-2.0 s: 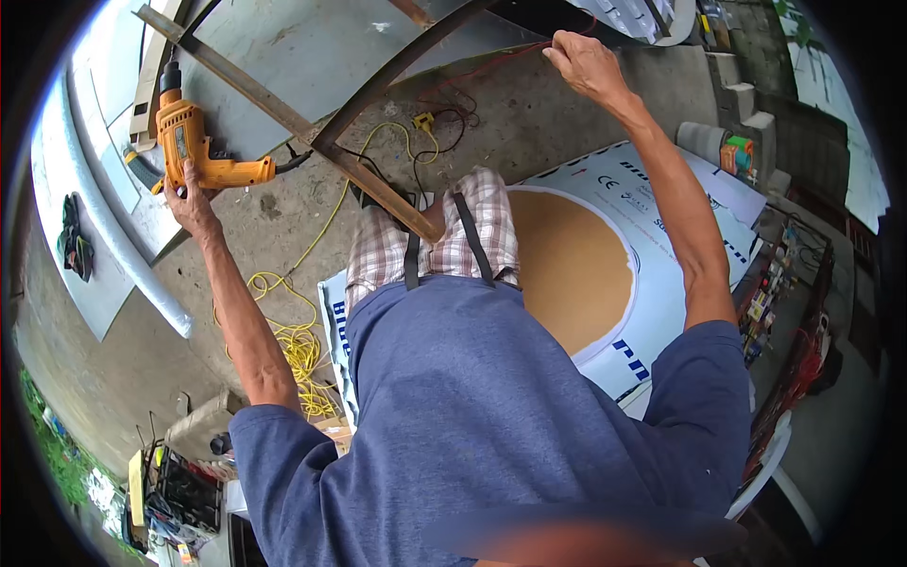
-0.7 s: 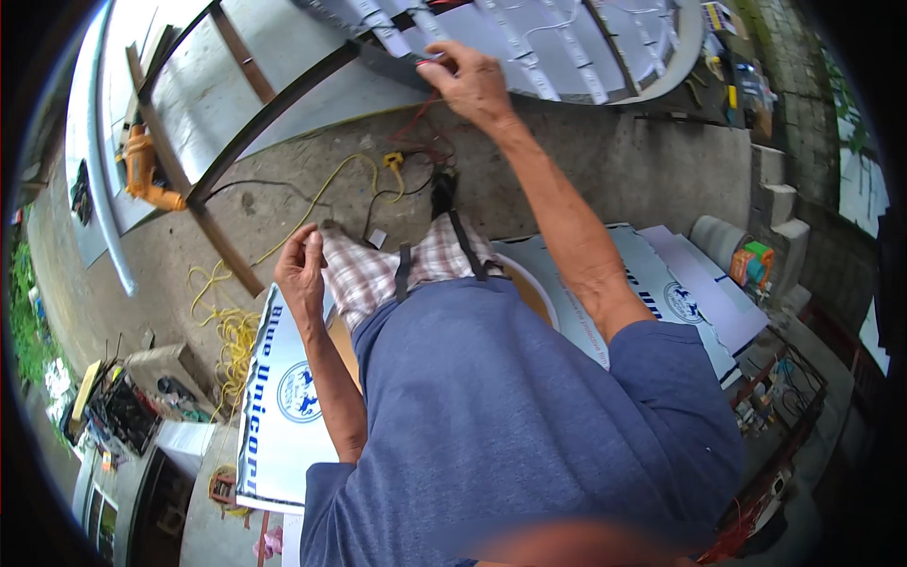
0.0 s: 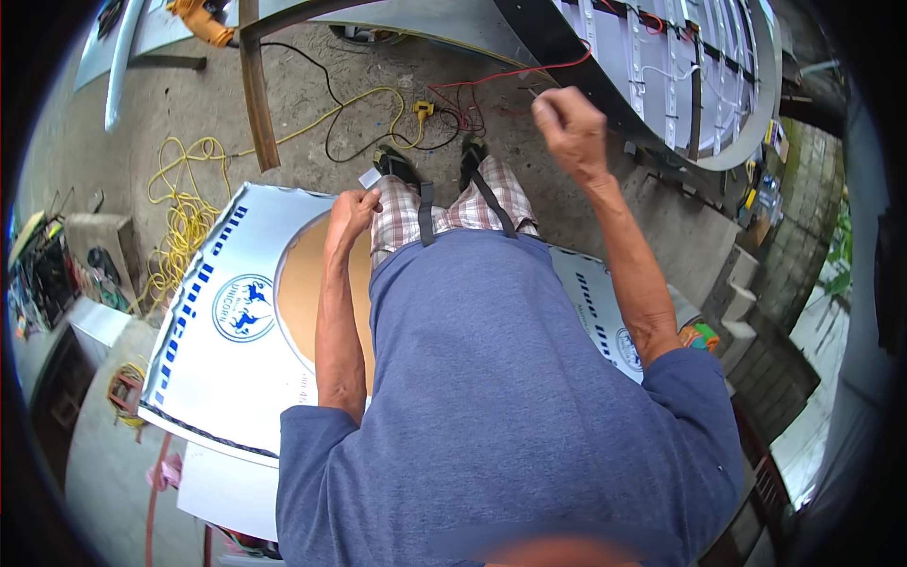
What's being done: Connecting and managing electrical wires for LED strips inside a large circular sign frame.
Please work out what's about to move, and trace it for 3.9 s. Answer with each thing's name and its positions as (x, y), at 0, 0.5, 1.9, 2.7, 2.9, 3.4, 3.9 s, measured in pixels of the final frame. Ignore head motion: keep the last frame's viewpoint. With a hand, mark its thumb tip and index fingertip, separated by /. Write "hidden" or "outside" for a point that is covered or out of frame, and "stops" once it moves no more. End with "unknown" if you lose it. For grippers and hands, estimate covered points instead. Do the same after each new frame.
red and black wire: (517, 74) (517, 74) (534, 58) (524, 62) (519, 58) (462, 114) (540, 171)
left hand: (379, 190)/(376, 208) (444, 239)/(449, 244) (559, 109)/(552, 104) (566, 90)/(533, 60) (551, 96)/(536, 83) (491, 66)/(506, 87) (381, 20)/(357, 16)
right hand: (543, 109)/(545, 104) (551, 141)/(546, 136) (564, 44)/(560, 58) (570, 30)/(565, 45) (571, 22)/(566, 33) (535, 188)/(520, 185) (635, 245)/(637, 248)

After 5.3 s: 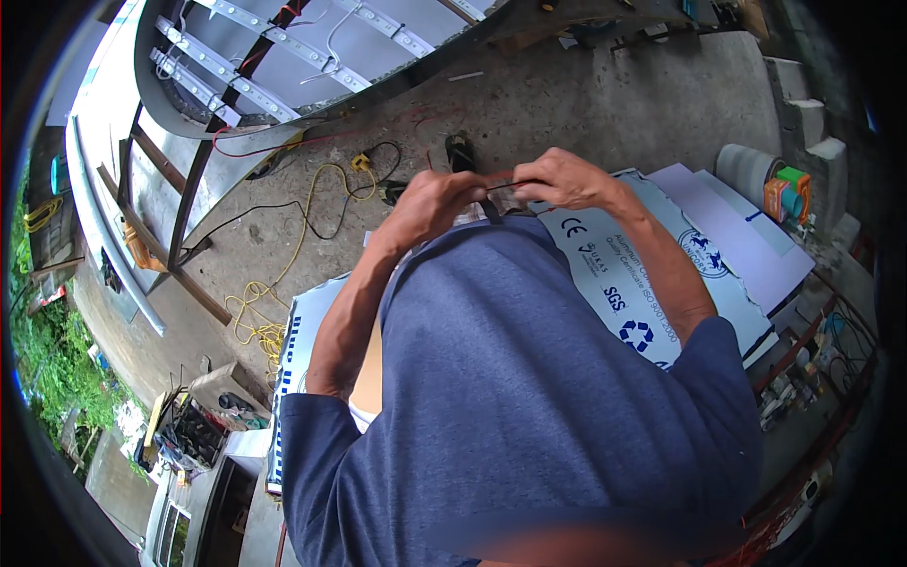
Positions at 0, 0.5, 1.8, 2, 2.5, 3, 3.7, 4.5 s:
red and black wire: (499, 184) (439, 205) (550, 145) (552, 126) (480, 130) (388, 207) (277, 239) (201, 162)
left hand: (482, 200)/(486, 178) (320, 258)/(320, 258) (432, 175)/(435, 173) (456, 162)/(450, 155) (438, 122)/(484, 133) (262, 214)/(274, 198) (241, 244)/(266, 221) (244, 163)/(279, 158)
right hand: (520, 191)/(526, 187) (692, 155)/(700, 157) (694, 152)/(703, 156) (687, 133)/(700, 148) (501, 103)/(494, 123) (451, 149)/(457, 168) (302, 211)/(304, 230) (206, 155)/(214, 161)

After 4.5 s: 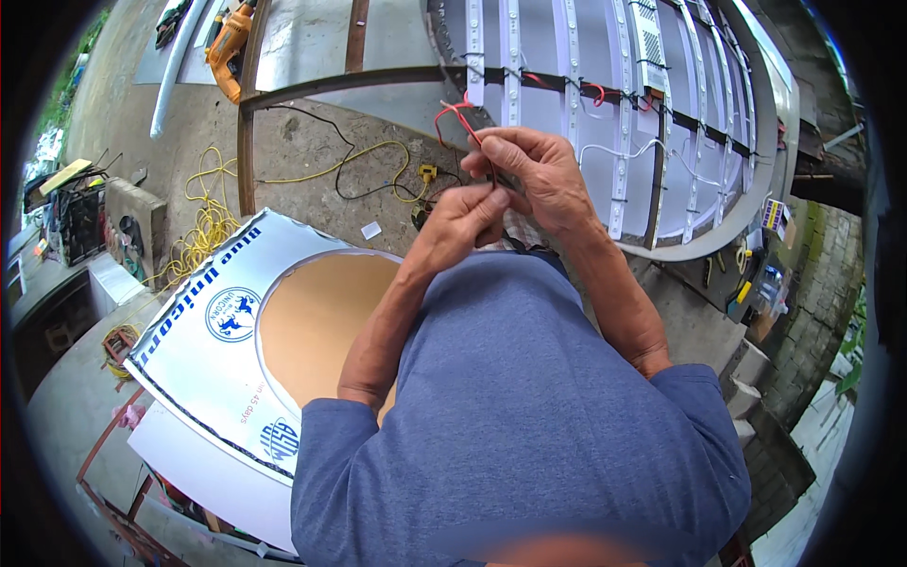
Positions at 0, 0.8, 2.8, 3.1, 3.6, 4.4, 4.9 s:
left hand: (502, 189)/(518, 216) (404, 116)/(393, 108) (429, 91)/(421, 87) (427, 92)/(421, 87) (426, 91)/(422, 86) (419, 89)/(417, 87) (402, 94)/(399, 95)
right hand: (492, 143)/(476, 143) (478, 79)/(478, 88) (450, 85)/(453, 79) (455, 87)/(456, 87) (454, 84)/(458, 85) (463, 90)/(472, 93) (483, 71)/(480, 72)

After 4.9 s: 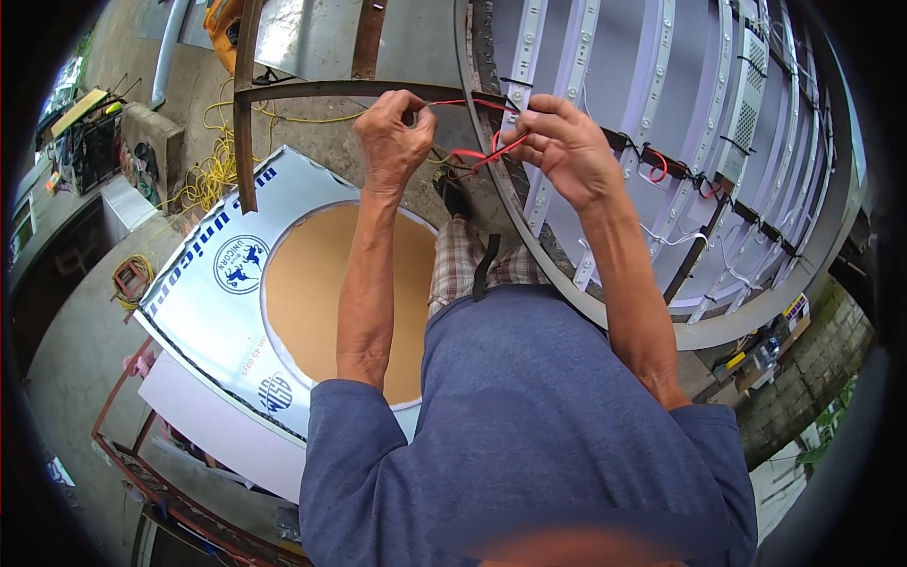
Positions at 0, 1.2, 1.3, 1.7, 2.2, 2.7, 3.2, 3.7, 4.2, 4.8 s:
red and black wire: (482, 153) (403, 118) (429, 119) (492, 125) (499, 100) (502, 154) (531, 179) (508, 124) (525, 86) (558, 167)
left hand: (423, 107)/(420, 107) (324, 153)/(322, 152) (320, 166)/(315, 155) (470, 97)/(462, 80) (424, 103)/(414, 104) (366, 123)/(359, 126) (377, 112)/(375, 107) (318, 145)/(320, 143) (385, 182)/(383, 161) (457, 91)/(452, 77)
right hand: (526, 116)/(523, 104) (562, 90)/(585, 100) (556, 85)/(578, 93) (613, 145)/(603, 128) (569, 112)/(579, 104) (530, 259)/(525, 251) (659, 433)/(662, 428) (844, 232)/(843, 236) (592, 103)/(602, 97) (615, 278)/(607, 265)

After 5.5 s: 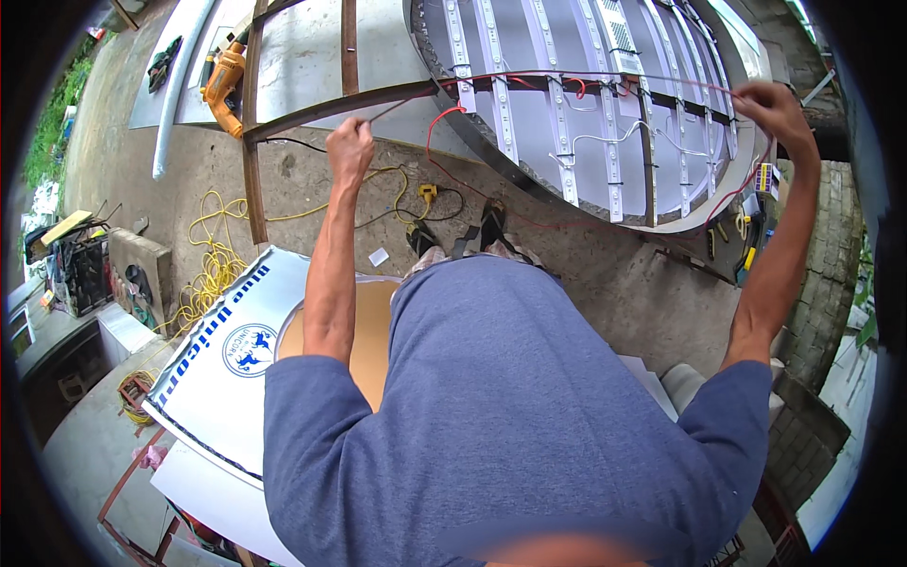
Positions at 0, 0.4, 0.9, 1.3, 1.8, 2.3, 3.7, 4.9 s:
red and black wire: (531, 72) (433, 83) (456, 75) (510, 129) (534, 118) (447, 82) (549, 161) (421, 104)
left hand: (363, 121)/(363, 121) (305, 262)/(307, 262) (383, 217)/(376, 200) (428, 102)/(423, 100) (417, 94)/(411, 94) (316, 170)/(314, 173) (418, 103)/(411, 99) (310, 320)/(302, 320)
right hand: (733, 103)/(733, 103) (531, 55)/(532, 51) (486, 83)/(492, 83) (588, 180)/(581, 181) (721, 224)/(717, 229) (592, 62)/(599, 66) (690, 289)/(684, 286) (488, 62)/(488, 57)

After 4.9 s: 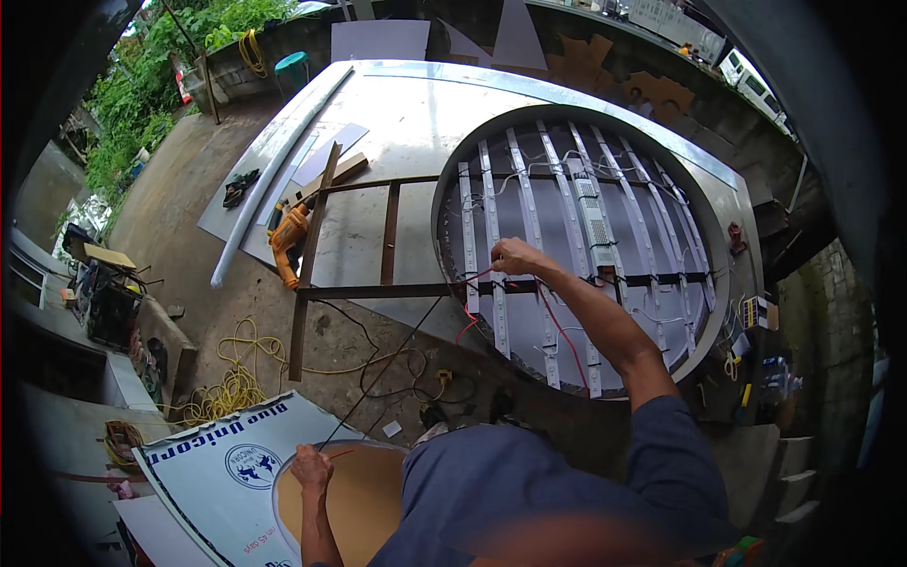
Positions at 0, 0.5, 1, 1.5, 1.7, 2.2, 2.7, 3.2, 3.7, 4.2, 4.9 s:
red and black wire: (439, 301) (483, 288) (517, 371) (511, 284) (462, 285) (427, 308) (494, 338) (516, 308) (417, 308) (477, 287) (476, 291)
left hand: (320, 457)/(313, 455) (396, 388)/(396, 377) (442, 295)/(436, 294) (385, 304)/(384, 304) (333, 340)/(332, 341) (312, 457)/(310, 461) (429, 326)/(420, 313) (433, 297)/(430, 298) (334, 360)/(335, 362) (369, 420)/(362, 412) (433, 312)/(433, 313)
right hand: (494, 267)/(495, 263) (516, 304)/(521, 307) (575, 453)/(569, 452) (631, 275)/(629, 285) (554, 263)/(557, 268) (466, 284)/(470, 285) (520, 378)/(513, 371) (602, 338)/(600, 341) (489, 276)/(494, 270) (496, 298)/(497, 292) (509, 287)/(505, 284)

